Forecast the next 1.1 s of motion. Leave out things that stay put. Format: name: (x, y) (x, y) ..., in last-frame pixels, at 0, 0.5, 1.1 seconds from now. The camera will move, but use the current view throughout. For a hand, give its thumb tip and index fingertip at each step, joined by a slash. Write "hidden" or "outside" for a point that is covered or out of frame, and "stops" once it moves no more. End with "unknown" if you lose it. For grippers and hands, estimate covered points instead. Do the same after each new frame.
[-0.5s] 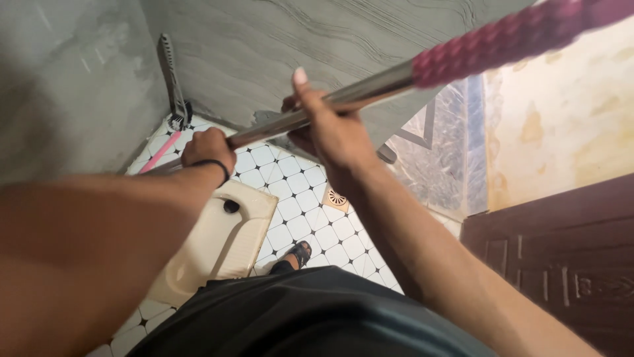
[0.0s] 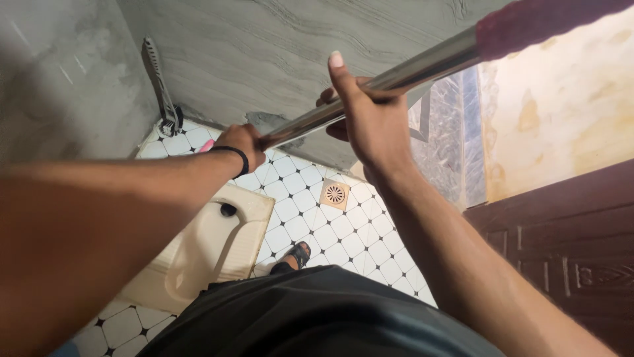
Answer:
floor squeegee with metal pole and pink grip: (319, 118) (328, 124) (343, 129)
left hand: (260, 157)/(258, 147) (267, 162)/(266, 154) (275, 172)/(280, 161)
right hand: (335, 62)/(327, 101) (349, 63)/(338, 107) (361, 66)/(353, 116)

